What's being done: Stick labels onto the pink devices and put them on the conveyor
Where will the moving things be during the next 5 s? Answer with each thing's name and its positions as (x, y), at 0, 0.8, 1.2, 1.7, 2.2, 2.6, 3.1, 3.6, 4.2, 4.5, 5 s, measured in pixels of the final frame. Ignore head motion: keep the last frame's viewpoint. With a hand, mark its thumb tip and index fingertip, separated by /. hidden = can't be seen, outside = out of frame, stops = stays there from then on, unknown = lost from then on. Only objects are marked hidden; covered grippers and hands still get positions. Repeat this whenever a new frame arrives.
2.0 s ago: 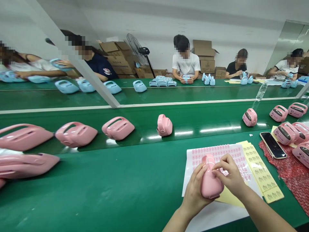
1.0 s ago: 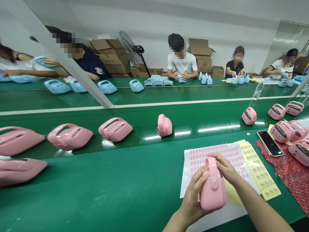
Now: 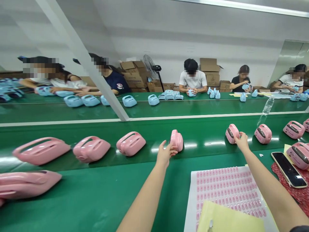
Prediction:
pink device with handle: (233, 134) (248, 142) stops
pink device with handle: (177, 141) (215, 175) (214, 223) (200, 197) (207, 196) (208, 196) (210, 199) (208, 203) (222, 213) (223, 214) (224, 219)
left hand: (174, 142)/(172, 140) (198, 195)/(200, 180) (189, 208)/(214, 202) (182, 199)/(197, 182) (193, 197)/(204, 178) (194, 197)/(206, 178) (196, 199)/(211, 187) (195, 201)/(208, 188) outside/(211, 191) outside/(216, 192) outside/(218, 194)
right hand: (236, 137)/(237, 133) (222, 169)/(218, 165) (226, 185)/(223, 171) (233, 174)/(230, 177) (219, 191)/(217, 197) (219, 191)/(218, 197) (218, 195)/(227, 177) (235, 167)/(234, 163) (224, 195)/(226, 196) (221, 201)/(223, 204) (224, 205)/(223, 209)

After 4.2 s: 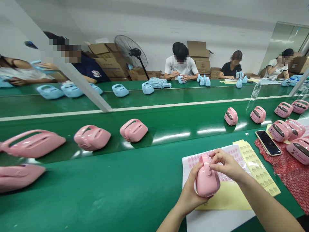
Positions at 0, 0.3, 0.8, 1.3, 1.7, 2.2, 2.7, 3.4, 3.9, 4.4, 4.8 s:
pink device with handle: (207, 178) (208, 179) (209, 181) (207, 182) (210, 188) (212, 191) (211, 190) (191, 180) (195, 178) stops
left hand: (210, 195)/(200, 165) (209, 198)/(203, 165) (210, 199)/(205, 166) (211, 198)/(204, 167) (213, 209)/(207, 173) (214, 212)/(209, 175) (214, 212)/(208, 174) (178, 172)/(189, 167) (185, 170)/(191, 166) stops
right hand: (210, 166)/(211, 167) (207, 171)/(209, 173) (210, 173)/(209, 176) (211, 179)/(207, 167) (212, 178)/(207, 160) (215, 184)/(208, 167) (210, 175)/(208, 163) (211, 197)/(206, 198) (208, 205)/(206, 208) (207, 204)/(204, 204) (207, 209)/(207, 207)

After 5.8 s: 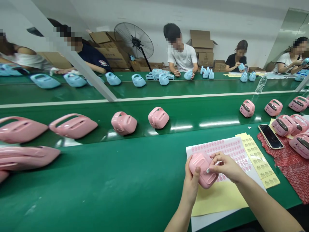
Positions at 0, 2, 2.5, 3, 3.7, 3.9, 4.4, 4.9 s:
pink device with handle: (203, 169) (218, 108) (233, 108) stops
nearly empty yellow backing sheet: (220, 198) (220, 198) (225, 185) (230, 171) (254, 161) (250, 159) hidden hidden
yellow sheet of grey labels: (259, 160) (259, 160) (259, 160) (259, 159) (292, 154) (276, 152) (260, 158) (259, 161)
right hand: (207, 170)/(211, 169) (220, 108)/(227, 100) (256, 154)/(262, 145) (258, 157)/(260, 145) (296, 155)/(307, 145) (277, 154)/(284, 144) (261, 159)/(264, 148) (259, 158)/(261, 148)

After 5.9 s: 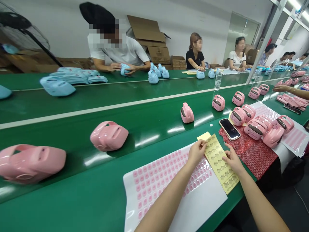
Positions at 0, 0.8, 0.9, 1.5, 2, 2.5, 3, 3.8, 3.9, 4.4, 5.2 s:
pink device with handle: (109, 136) (109, 136) (109, 136) (118, 136) (137, 135) (166, 187) (171, 203) (167, 202) (167, 201) (165, 205) (161, 207)
yellow sheet of grey labels: (220, 164) (218, 160) (217, 161) (205, 171) stops
left hand: (206, 144)/(208, 144) (229, 189)/(225, 170) (229, 189)/(226, 172) (119, 133)/(103, 129) (142, 141)/(140, 143) (157, 203)/(139, 190) (143, 215)/(159, 193) (141, 211)/(157, 185) (143, 207)/(153, 185) (141, 203)/(154, 186) (140, 207)/(148, 187)
right hand: (222, 156)/(224, 143) (232, 183)/(232, 163) (232, 183)/(233, 165) (237, 179)/(242, 164) (218, 167)/(224, 152) (182, 176)/(190, 149) (228, 166)/(230, 166) (232, 177)/(233, 180) (232, 177)/(234, 180) (231, 175)/(230, 180) (229, 179)/(229, 180)

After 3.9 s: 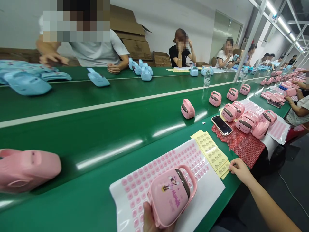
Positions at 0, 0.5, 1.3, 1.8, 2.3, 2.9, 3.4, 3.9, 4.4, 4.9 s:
pink device with handle: (171, 195) (170, 198) (167, 200) (165, 202) (163, 206) (161, 209) (159, 211) (160, 215) (158, 218) (154, 221)
left hand: (148, 204)/(153, 183) (145, 201)/(156, 184) (145, 204)/(151, 184) (141, 207)/(151, 187) (139, 211)/(149, 190) (140, 211)/(147, 191) (136, 214)/(150, 192) (140, 213)/(152, 195) (138, 216)/(151, 197) (136, 219)/(148, 200)
right hand: (229, 165)/(231, 168) (228, 164)/(228, 167) (227, 167)/(227, 168) (226, 169)/(226, 172) (224, 167)/(226, 168) (223, 168)/(223, 173) (223, 168)/(224, 170) (221, 168)/(220, 173) (221, 172)/(222, 175) (219, 170)/(220, 173)

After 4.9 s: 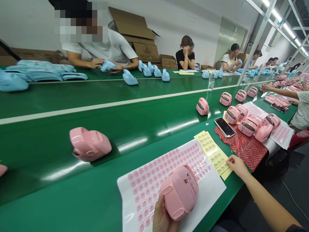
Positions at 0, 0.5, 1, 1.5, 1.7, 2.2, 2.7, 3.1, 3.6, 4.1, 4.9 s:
pink device with handle: (179, 191) (178, 193) (175, 195) (173, 198) (172, 199) (172, 200) (169, 202) (167, 204) (164, 207) (164, 205) (197, 171)
left hand: (165, 189)/(171, 178) (162, 191)/(170, 179) (160, 193)/(167, 181) (158, 195)/(164, 183) (155, 196)/(163, 183) (154, 197)/(164, 183) (151, 200)/(161, 186) (150, 202)/(160, 188) (145, 205)/(157, 189) (146, 204)/(157, 189) (186, 167)/(189, 162)
right hand: (227, 161)/(228, 164) (227, 162)/(228, 165) (227, 164)/(227, 167) (222, 166)/(227, 166) (222, 166)/(228, 165) (223, 165)/(224, 169) (224, 170)/(225, 172) (222, 167)/(223, 169) (222, 171)/(223, 173) (220, 169)/(222, 170) (236, 149)/(233, 147)

